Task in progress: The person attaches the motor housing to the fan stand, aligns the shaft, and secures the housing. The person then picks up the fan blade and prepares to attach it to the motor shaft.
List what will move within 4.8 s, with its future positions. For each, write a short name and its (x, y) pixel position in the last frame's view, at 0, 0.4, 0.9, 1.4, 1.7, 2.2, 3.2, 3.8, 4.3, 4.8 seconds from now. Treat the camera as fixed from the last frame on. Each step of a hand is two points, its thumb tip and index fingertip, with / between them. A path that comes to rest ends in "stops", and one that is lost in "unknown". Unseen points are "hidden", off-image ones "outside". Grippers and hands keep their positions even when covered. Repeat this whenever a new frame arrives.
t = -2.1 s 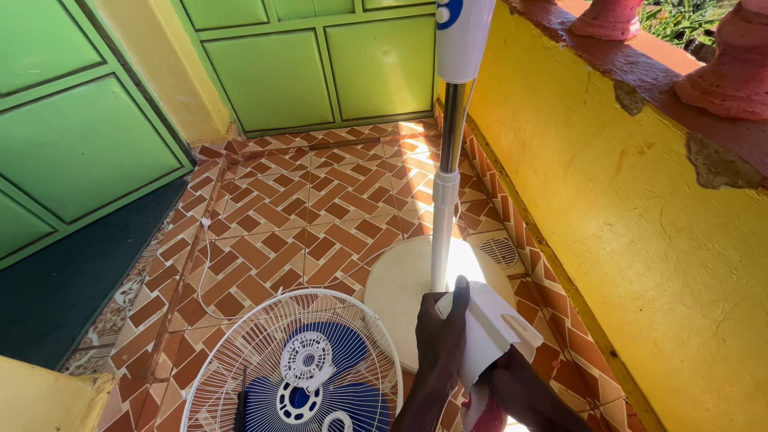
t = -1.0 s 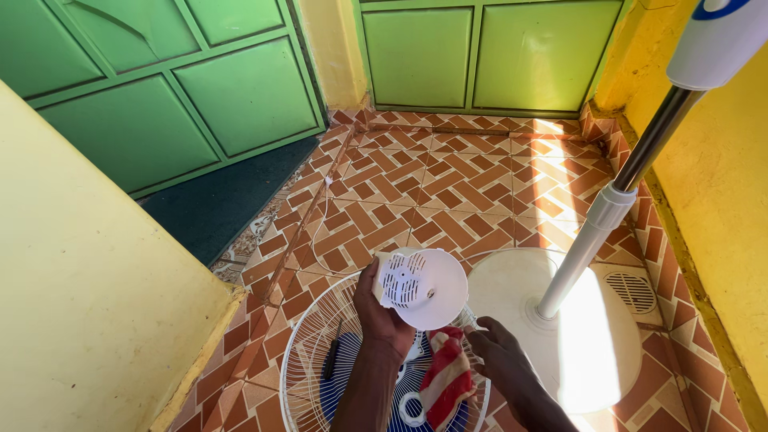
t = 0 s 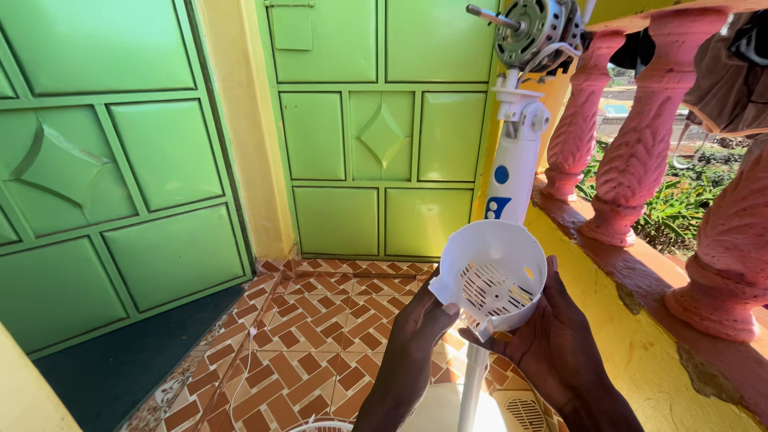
white plastic motor housing: (491, 276) (536, 217) (592, 139) (666, 59) (703, 16) (674, 13) (659, 4) (609, 30) (616, 31) (600, 17)
white fan stand with motor: (509, 192) (509, 192) (509, 192) (509, 192) (509, 192) (509, 133) (528, 138) (535, 142) (546, 141) (546, 132)
left hand: (453, 305)/(461, 273) (498, 243)/(506, 243) (539, 158)/(554, 172) (506, 95)/(511, 105) (496, 87)/(485, 84) (529, 73)/(489, 41) (543, 87)/(534, 73) (552, 86)/(548, 63) (553, 89)/(529, 61) (546, 78)/(536, 47)
right hand: (556, 260)/(499, 259) (620, 204)/(562, 198) (709, 128)/(626, 129) outside/(713, 33) outside outside outside outside (681, 5)/(631, 9) outside

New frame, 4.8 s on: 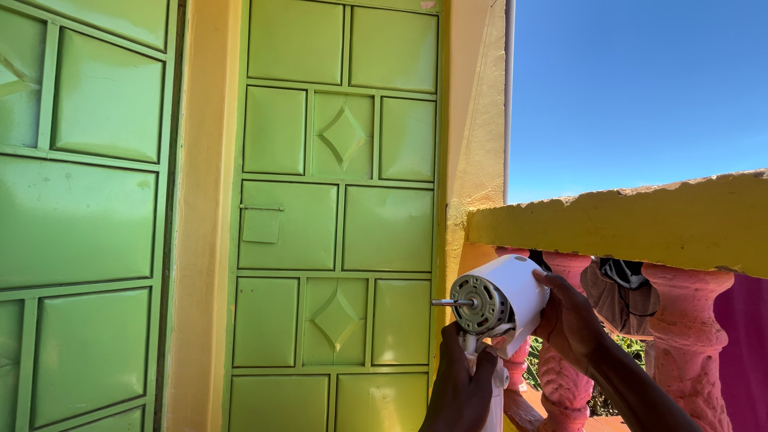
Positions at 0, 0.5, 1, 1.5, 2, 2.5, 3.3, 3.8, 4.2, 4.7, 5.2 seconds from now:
white plastic motor housing: (515, 294) (521, 294) (521, 296) (498, 298) (494, 300) (495, 297) (494, 299) (492, 302) (490, 299) (498, 298) (496, 296)
white fan stand with motor: (496, 388) (502, 384) (496, 385) (473, 388) stops
left hand: (488, 348)/(475, 317) (494, 347)/(482, 319) (499, 356)/(469, 328) (477, 346)/(456, 327) (473, 352)/(449, 330) (478, 359)/(444, 307) (484, 347)/(448, 310) (477, 372)/(447, 321) (468, 368)/(448, 330) (470, 363)/(442, 315) (469, 364)/(452, 334)
right hand: (542, 273)/(516, 268) (550, 273)/(518, 272) (551, 284)/(515, 282) (517, 271)/(493, 276) (510, 270)/(488, 284) (512, 268)/(486, 268) (503, 263)/(483, 272) (499, 263)/(481, 271) (503, 260)/(483, 268) (511, 264)/(492, 271) (503, 261)/(480, 269)

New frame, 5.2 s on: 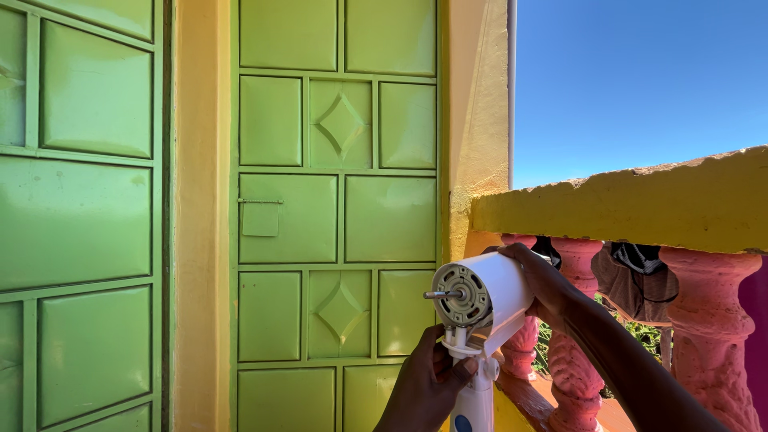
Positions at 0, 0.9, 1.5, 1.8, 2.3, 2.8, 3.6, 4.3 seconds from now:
left hand: (473, 362)/(455, 329) (472, 367)/(464, 337) (473, 367)/(453, 347) (472, 365)/(453, 339) (467, 367)/(453, 333) (466, 372)/(447, 346) (473, 373)/(460, 345) (475, 368)/(455, 324)
right hand: (508, 250)/(483, 259) (495, 249)/(472, 262) (496, 247)/(469, 260) (492, 248)/(469, 268) (488, 250)/(463, 275) (474, 250)/(457, 281) (498, 248)/(477, 262) (493, 247)/(476, 264)

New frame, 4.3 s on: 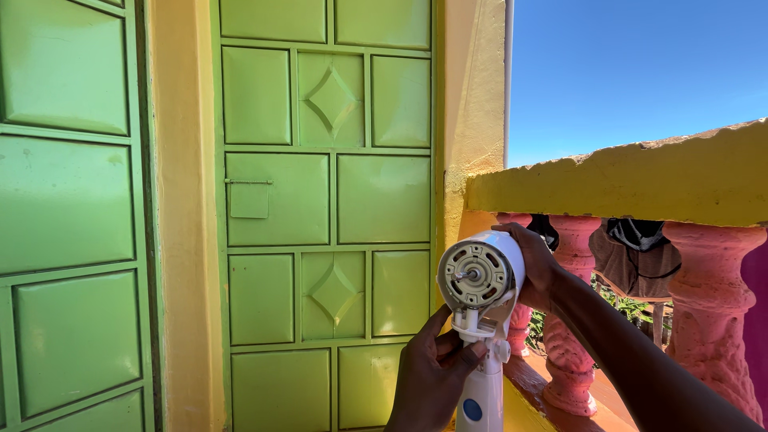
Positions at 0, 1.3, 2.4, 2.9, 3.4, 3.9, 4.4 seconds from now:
white plastic motor housing: (505, 260) (509, 261) (502, 257) (494, 260) (481, 255) (432, 266) (434, 267)
white fan stand with motor: (482, 378) (487, 389) (480, 393) (474, 387) (463, 377) (476, 342) (461, 370)
left hand: (483, 349)/(460, 305) (484, 353)/(461, 342) (477, 357)/(454, 315) (467, 353)/(452, 323) (469, 342)/(474, 332) (516, 337)/(447, 309) (466, 320)/(418, 279)
right hand: (498, 224)/(480, 243) (503, 222)/(479, 260) (500, 225)/(478, 252) (500, 226)/(480, 234) (487, 215)/(457, 245) (504, 224)/(474, 259) (491, 287)/(467, 284)

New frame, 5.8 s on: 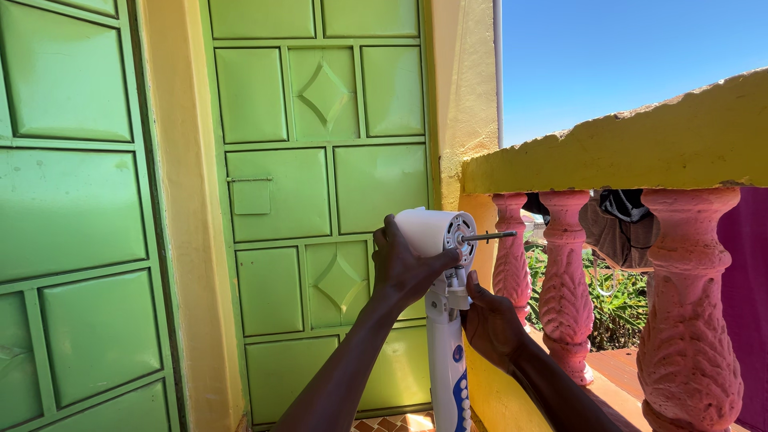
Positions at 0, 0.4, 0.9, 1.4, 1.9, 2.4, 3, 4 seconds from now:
white plastic motor housing: (422, 233) (417, 238) (411, 238) (424, 235) (450, 219) (504, 222) (477, 237) (476, 254)
white fan stand with motor: (446, 336) (447, 338) (442, 340) (451, 345) (472, 366) (474, 378) (455, 384) (455, 359)
left hand: (458, 258)/(396, 219) (447, 259)/(407, 217) (428, 253)/(411, 231) (423, 252)/(425, 245) (435, 239)/(445, 234) (437, 232)/(470, 242) (472, 271)/(436, 260) (473, 316)/(461, 294)
right hand: (475, 276)/(447, 274) (476, 279)/(444, 277) (463, 280)/(443, 276) (441, 300)/(452, 276) (449, 312)/(466, 287) (450, 301)/(493, 288) (437, 308)/(470, 287) (493, 214)/(484, 221)

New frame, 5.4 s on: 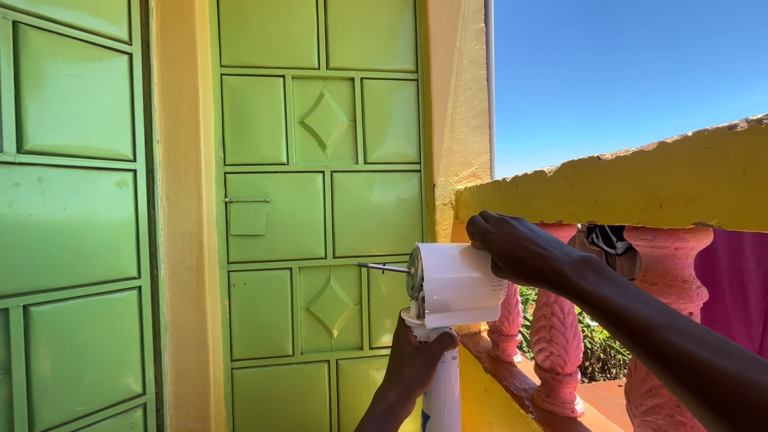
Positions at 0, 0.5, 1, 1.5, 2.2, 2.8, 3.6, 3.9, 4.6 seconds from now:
white plastic motor housing: (460, 283) (459, 282) (456, 283) (459, 281) (448, 277) (460, 278) (470, 258) (431, 249) (447, 253)
white fan stand with motor: (443, 378) (445, 381) (442, 382) (448, 380) (438, 376) (440, 372) (454, 374) (453, 371) (472, 374)
left hand: (455, 338)/(438, 311) (456, 336)/(436, 311) (454, 341)/(431, 309) (460, 342)/(444, 309) (452, 341)/(438, 309) (455, 326)/(442, 303) (458, 335)/(464, 326) (472, 335)/(440, 313) (489, 341)/(472, 319)
right hand: (498, 252)/(486, 240) (494, 257)/(474, 236) (474, 254)/(470, 247) (482, 251)/(470, 246) (472, 245)/(458, 246) (487, 249)/(468, 249) (490, 247)/(467, 254) (472, 242)/(451, 243) (467, 236)/(447, 256)

